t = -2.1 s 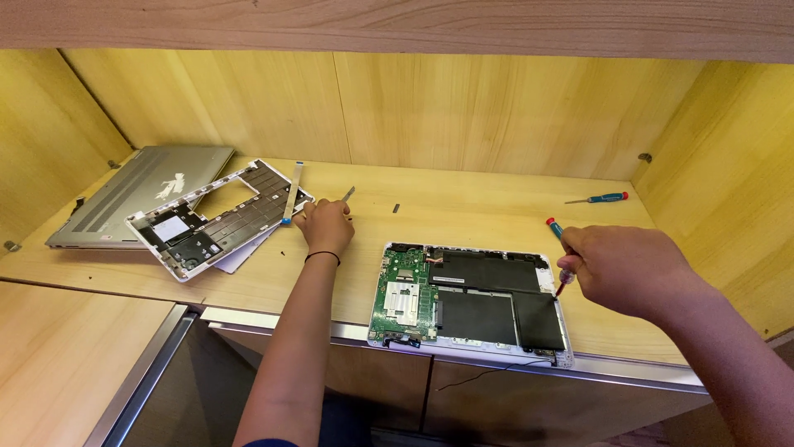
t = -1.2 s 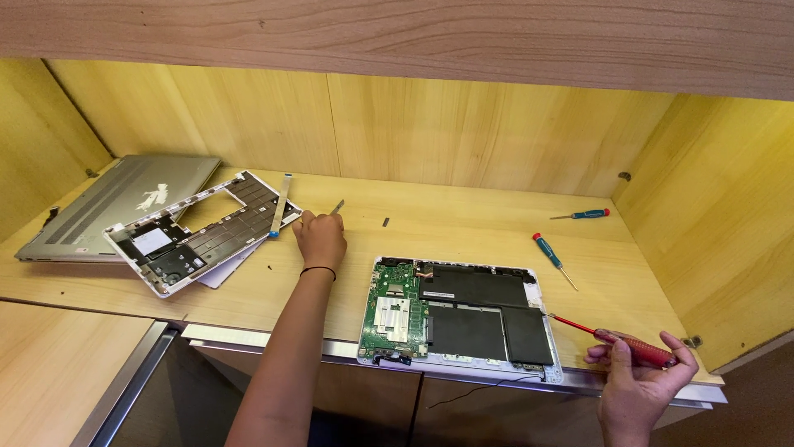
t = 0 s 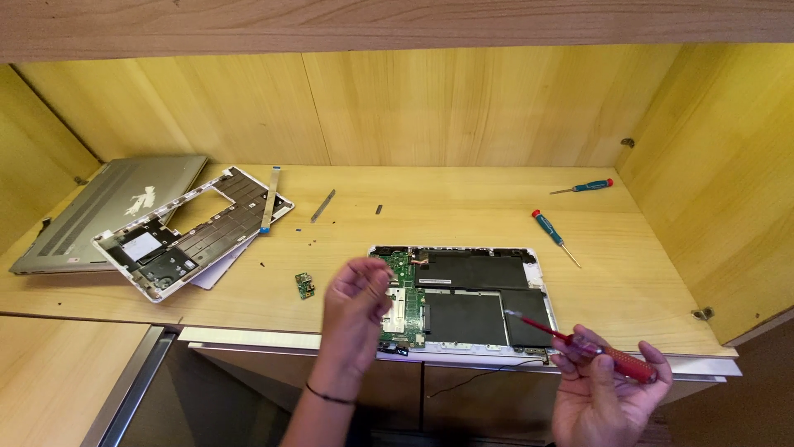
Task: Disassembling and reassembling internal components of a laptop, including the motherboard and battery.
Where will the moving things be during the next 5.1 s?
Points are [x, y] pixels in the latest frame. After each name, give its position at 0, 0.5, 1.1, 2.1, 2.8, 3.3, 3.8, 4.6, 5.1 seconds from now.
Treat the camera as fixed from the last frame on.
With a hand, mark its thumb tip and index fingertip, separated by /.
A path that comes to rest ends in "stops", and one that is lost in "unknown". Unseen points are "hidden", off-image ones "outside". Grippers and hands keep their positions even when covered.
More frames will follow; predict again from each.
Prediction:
red-handled tester screwdriver: [591, 350] [575, 382] [594, 382] [588, 214] [576, 212] [598, 235] [605, 250] [597, 251] [595, 249]
left hand: [384, 274]/[376, 267] [460, 326]/[454, 318] [479, 328]/[473, 319] [519, 266]/[523, 256] [519, 262]/[524, 256] [524, 265]/[519, 237] [506, 241]/[506, 241] [485, 274]/[494, 249] [483, 259]/[492, 254]
right hand: [602, 354]/[644, 347] [584, 400]/[639, 403] [601, 390]/[662, 398] [582, 214]/[605, 182] [568, 216]/[582, 182] [603, 227]/[631, 207] [621, 243]/[640, 235] [608, 244]/[631, 233] [605, 243]/[629, 232]

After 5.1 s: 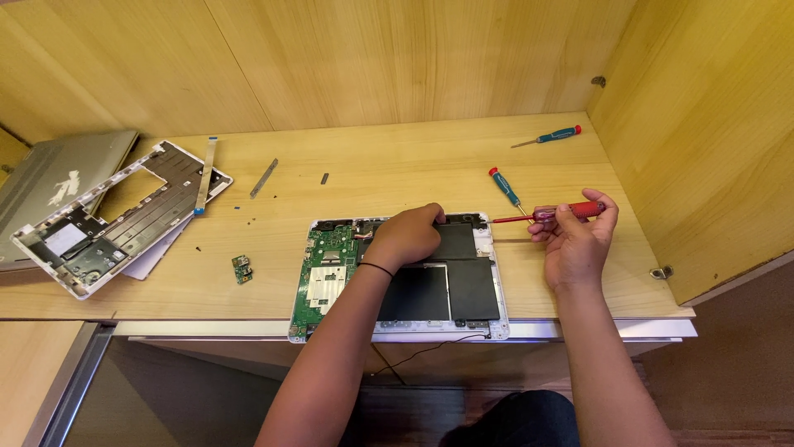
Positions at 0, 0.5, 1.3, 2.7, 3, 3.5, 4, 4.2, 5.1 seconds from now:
red-handled tester screwdriver: [552, 214] [522, 215] [491, 210] [508, 177] [469, 173] [449, 170] [436, 170] [437, 168] [430, 192]
left hand: [426, 234]/[440, 226] [438, 214]/[442, 225] [444, 214]/[438, 220] [386, 231]/[400, 214] [294, 216]/[292, 200] [272, 217]/[269, 211] [443, 188]/[436, 174] [447, 183]/[447, 172] [448, 193]/[441, 186]
right hand: [563, 206]/[589, 192] [522, 211]/[550, 206] [497, 234]/[485, 237] [507, 165]/[535, 140] [461, 167]/[478, 141] [436, 168]/[448, 140] [429, 165]/[457, 156] [440, 169]/[445, 158] [432, 185]/[446, 172]

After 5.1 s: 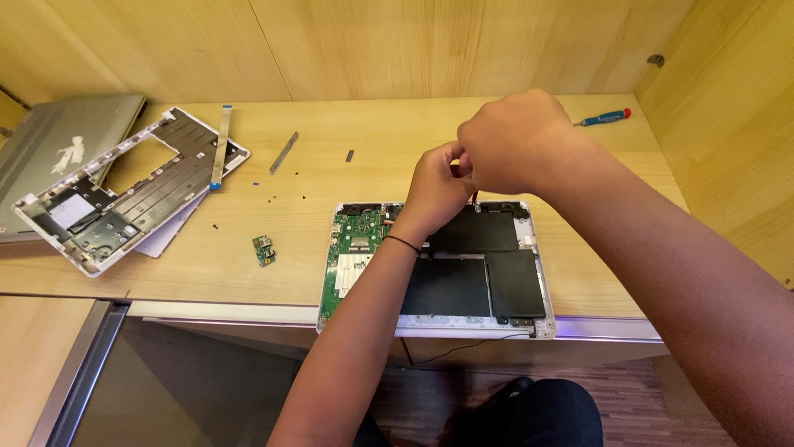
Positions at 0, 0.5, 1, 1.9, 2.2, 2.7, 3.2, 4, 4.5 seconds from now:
red-handled tester screwdriver: [473, 176] [471, 185] [466, 190] [417, 178] [393, 178] [389, 177] [370, 186] stops
left hand: [491, 178]/[484, 170] [469, 178]/[468, 166] [422, 175]/[426, 158] [366, 227]/[377, 214] [366, 225]/[376, 217] [363, 224]/[373, 217] [384, 202]/[376, 179] [389, 182]/[392, 178] [384, 182]/[388, 181]
right hand: [477, 169]/[493, 155] [467, 169]/[470, 151] [464, 153]/[467, 154] [422, 172]/[422, 170] [398, 175]/[397, 170] [390, 176]/[396, 170] [370, 177]/[388, 163] [376, 170]/[378, 165] [380, 184]/[378, 177]

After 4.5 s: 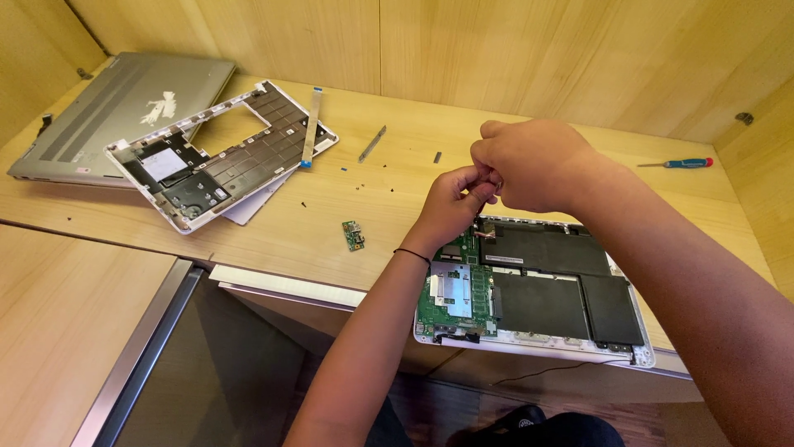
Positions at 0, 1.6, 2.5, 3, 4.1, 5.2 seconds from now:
red-handled tester screwdriver: [489, 181] hidden hidden hidden [598, 160] [591, 167]
left hand: [496, 185]/[499, 185] [407, 210]/[410, 211] [412, 199]/[409, 199] [399, 201]/[404, 201] [402, 191]/[407, 186] [343, 192]/[350, 185]

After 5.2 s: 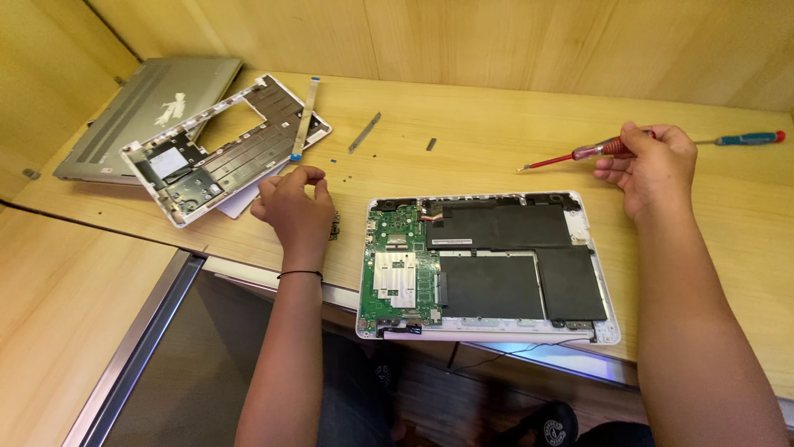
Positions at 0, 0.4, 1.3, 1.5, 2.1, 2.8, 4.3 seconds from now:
red-handled tester screwdriver: [595, 149] [588, 143] [574, 136] [592, 136] [675, 144] [683, 145] [688, 147]
small green circuit board: [335, 226] [335, 226] [460, 315] [450, 282] [632, 255] [614, 255] [619, 257]
left hand: [319, 186]/[323, 179] [320, 196]/[327, 183] [478, 338]/[459, 292] [474, 307]/[468, 267] [650, 280]/[662, 250] [633, 272]/[634, 251] [640, 256]/[635, 246]
right hand: [623, 121]/[640, 133] [614, 123]/[636, 133] [617, 127]/[618, 144] [645, 129]/[644, 148] [728, 137]/[726, 155] [734, 137]/[732, 155] [739, 135]/[738, 153]

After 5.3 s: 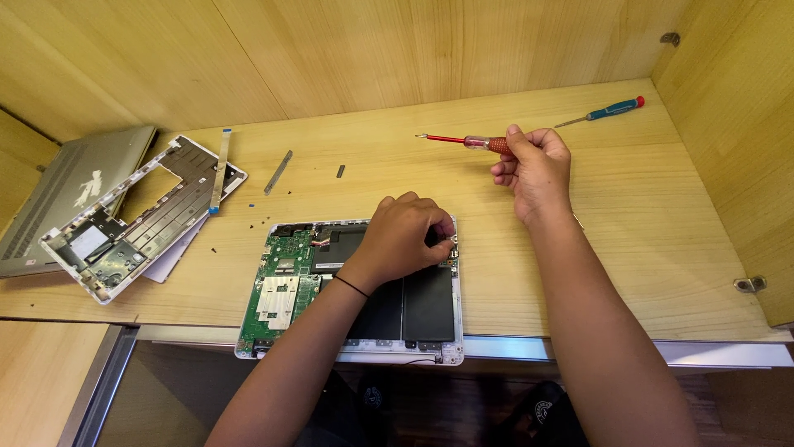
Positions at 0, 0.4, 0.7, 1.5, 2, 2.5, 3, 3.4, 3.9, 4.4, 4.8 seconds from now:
red-handled tester screwdriver: [479, 142] [478, 142] [479, 144] [474, 150] [471, 154] [473, 154] [472, 154] [473, 155] [446, 182] [445, 193] [448, 191]
left hand: [446, 245]/[445, 236] [445, 248]/[444, 239] [445, 247]/[446, 237] [440, 257]/[443, 236] [446, 249]/[446, 243] [443, 251]/[446, 240] [445, 249]/[449, 241] [443, 250]/[446, 243] [446, 245]/[448, 235] [453, 250]/[460, 239] [455, 255]/[459, 251]
right hand: [511, 124]/[520, 137] [512, 123]/[521, 137] [511, 124]/[521, 138] [505, 128]/[516, 141] [496, 134]/[509, 142] [499, 133]/[511, 142] [499, 133]/[512, 141] [498, 134]/[510, 143] [464, 181]/[473, 171] [460, 188]/[465, 177] [466, 183]/[467, 178]

